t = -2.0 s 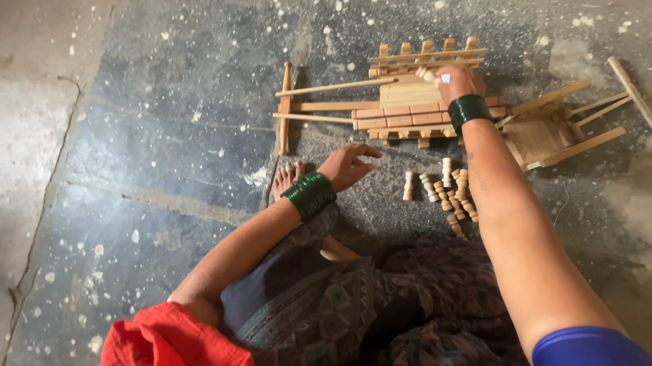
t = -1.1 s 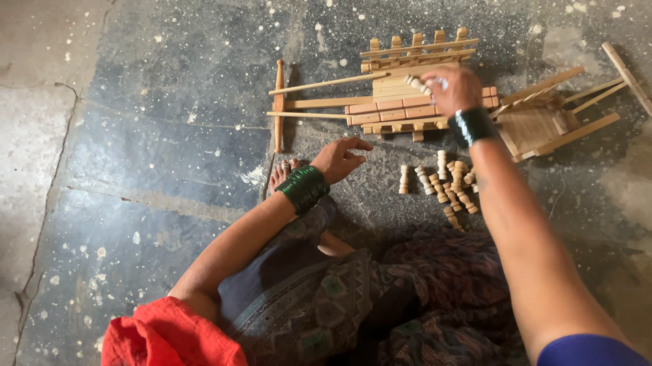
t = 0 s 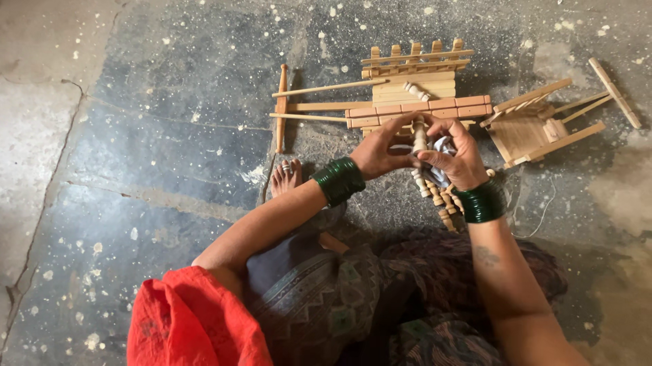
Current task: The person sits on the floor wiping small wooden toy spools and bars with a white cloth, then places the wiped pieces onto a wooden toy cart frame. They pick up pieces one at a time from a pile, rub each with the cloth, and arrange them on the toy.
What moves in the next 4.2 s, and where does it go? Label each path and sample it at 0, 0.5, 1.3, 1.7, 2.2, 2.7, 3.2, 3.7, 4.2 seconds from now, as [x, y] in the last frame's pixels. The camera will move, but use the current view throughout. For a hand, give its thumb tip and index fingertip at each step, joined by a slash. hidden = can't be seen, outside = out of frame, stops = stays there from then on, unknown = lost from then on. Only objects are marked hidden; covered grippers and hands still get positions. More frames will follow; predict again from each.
white cloth: [443, 155] [454, 146] [439, 123] [417, 145] [410, 156] [423, 163] [420, 163] [425, 150] [421, 150]
turned wooden spool: [420, 139] [418, 145] [415, 147] [406, 129] [396, 122] [411, 137] [404, 148] [406, 139] [402, 141]
left hand: [415, 164]/[415, 112] [418, 170]/[418, 119] [411, 171]/[418, 121] [407, 159]/[406, 107] [401, 150]/[391, 96] [405, 169]/[405, 115] [408, 176]/[411, 120] [409, 168]/[400, 116] [407, 169]/[396, 116]
right hand: [423, 153]/[428, 136] [458, 127]/[456, 126] [428, 130]/[433, 119] [418, 147]/[418, 143] [414, 159]/[413, 146] [427, 162]/[423, 151] [421, 158]/[417, 153] [424, 153]/[426, 142] [421, 154]/[421, 143]

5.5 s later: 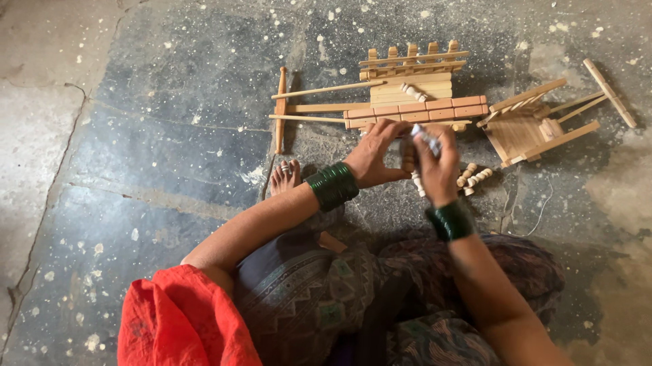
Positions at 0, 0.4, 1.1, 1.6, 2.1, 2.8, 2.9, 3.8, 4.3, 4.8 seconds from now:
white cloth: [424, 140] [421, 154] [418, 133] [429, 120] [423, 133] [412, 156] [415, 159] [411, 155] [407, 158] [405, 161]
turned wooden spool: [407, 154] [384, 132] [405, 152] [410, 145] [409, 152] [399, 152] [401, 152] [397, 146] stops
left hand: [409, 175]/[409, 121] [399, 159]/[381, 113] [404, 175]/[401, 126] [406, 175]/[408, 121] [405, 176]/[407, 123] [399, 178]/[399, 125] [398, 178]/[399, 124] [403, 179]/[396, 124] [402, 178]/[396, 126] [399, 179]/[392, 128]
right hand: [417, 138]/[421, 135] [416, 149]/[422, 145] [415, 136]/[415, 130] [425, 124]/[423, 116] [424, 140]/[418, 133] [413, 154]/[407, 145] [412, 164]/[407, 148] [409, 155]/[406, 151] [409, 156]/[404, 151] [413, 152]/[405, 147]

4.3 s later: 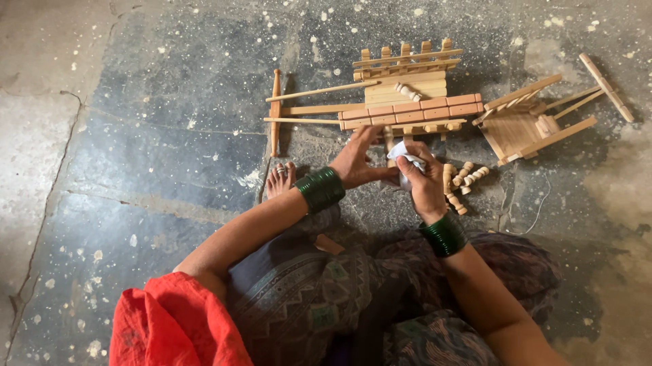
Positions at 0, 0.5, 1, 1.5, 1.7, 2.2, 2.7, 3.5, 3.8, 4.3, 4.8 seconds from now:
white cloth: [403, 159] [401, 161] [405, 154] [413, 147] [397, 169] [398, 184] [396, 188] [449, 102] [446, 103] [449, 108] [459, 109]
turned wooden spool: [389, 146] [390, 146] [397, 155] [401, 159] [386, 148] [378, 138] [382, 145] [440, 85] [434, 89] [434, 93] [429, 93]
left hand: [399, 179]/[392, 126] [396, 179]/[388, 127] [400, 184]/[394, 133] [400, 186]/[396, 134] [392, 176]/[384, 125] [387, 165]/[369, 114] [384, 167]/[374, 127] [376, 176]/[369, 133] [372, 174]/[366, 137] [368, 169]/[363, 134] [365, 168]/[361, 138]
right hand: [405, 156]/[400, 151] [409, 152]/[401, 147] [411, 151]/[408, 150] [413, 153]/[409, 151] [405, 157]/[400, 157] [401, 167]/[401, 164] [393, 168]/[392, 152] [445, 92]/[446, 83] [439, 101]/[440, 89] [438, 104]/[443, 88] [451, 101]/[452, 93]

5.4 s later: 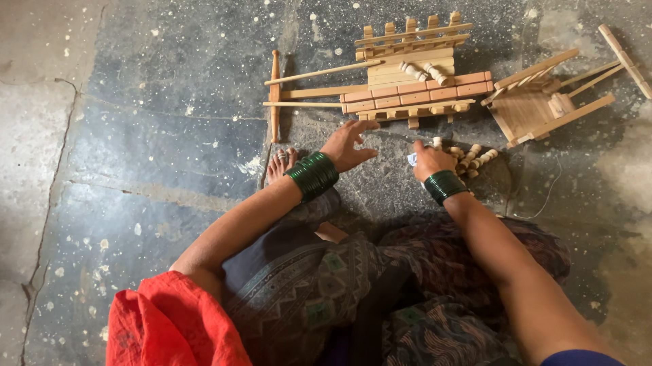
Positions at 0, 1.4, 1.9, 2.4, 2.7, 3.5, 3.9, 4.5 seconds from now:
white cloth: [413, 160] [445, 100] [418, 122] [416, 141] [411, 143] [403, 145] stops
turned wooden spool: hidden [420, 152] [402, 148] [391, 158] [388, 136] [388, 146] [387, 140] hidden
left hand: [376, 155]/[377, 124] [418, 182]/[426, 121] [405, 171]/[407, 115] [390, 178]/[406, 130] [391, 162]/[395, 118] [389, 168]/[393, 125] [389, 164]/[390, 119] [382, 142]/[369, 118]
right hand: [418, 164]/[421, 146] [457, 96]/[467, 86] [416, 135]/[420, 126] [411, 145]/[412, 132] [413, 141]/[414, 136] [407, 143]/[403, 139] [412, 149]/[408, 145] [411, 141]/[397, 134]

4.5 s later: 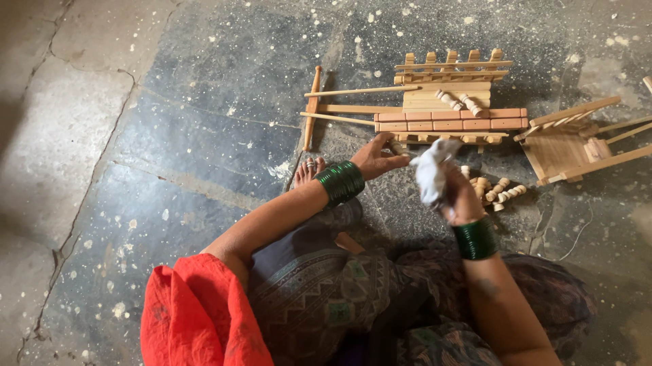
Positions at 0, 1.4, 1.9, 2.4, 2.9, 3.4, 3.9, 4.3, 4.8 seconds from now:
turned wooden spool: hidden [420, 173] [419, 172] [422, 174] [411, 166] [412, 168] [407, 179] [419, 176] [418, 165]
left hand: [409, 164]/[398, 140] [419, 195]/[420, 152] [421, 193]/[421, 153] [423, 192]/[421, 150] [412, 189]/[414, 147] [411, 185]/[413, 141] [404, 199]/[415, 156] [413, 197]/[420, 150] [416, 186]/[414, 144]
right hand: [439, 166]/[426, 158] [436, 169]/[437, 160] [434, 170]/[434, 161] [439, 169]/[437, 161] [427, 179]/[423, 168] [427, 182]/[426, 169] [424, 177]/[428, 164] [439, 172]/[436, 159] [437, 173]/[436, 157]

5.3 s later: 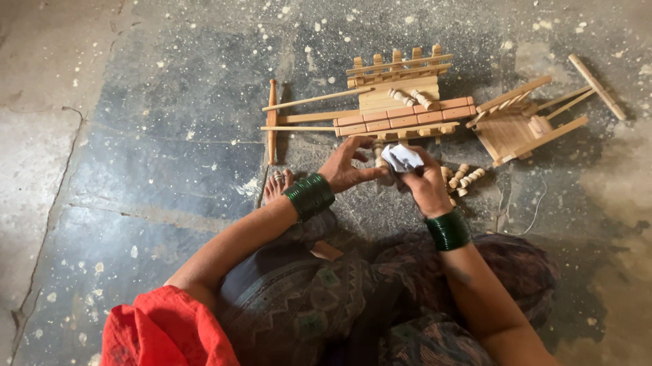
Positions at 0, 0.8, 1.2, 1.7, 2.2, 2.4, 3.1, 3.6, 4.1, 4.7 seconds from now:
white cloth: [400, 160] [400, 173] [397, 166] [397, 156] [393, 150] [394, 152] [389, 166] [390, 177] [468, 110] [466, 97]
turned wooden spool: [379, 157] [380, 164] [379, 158] [382, 162] [378, 160] [380, 162] [371, 153] [369, 174] [446, 101] [451, 89]
left hand: [385, 179]/[376, 141] [388, 190]/[390, 140] [387, 187]/[378, 140] [388, 184]/[378, 139] [384, 179]/[376, 133] [389, 185]/[380, 135] [383, 176]/[366, 124] [370, 179]/[371, 136] [361, 197]/[364, 179] [361, 199]/[363, 185]
right hand: [401, 162]/[398, 147] [402, 168]/[396, 162] [401, 168]/[394, 156] [395, 159]/[395, 147] [396, 155]/[395, 139] [397, 153]/[394, 140] [388, 170]/[392, 152] [384, 184]/[380, 161] [469, 110]/[470, 93] [458, 92]/[474, 88]

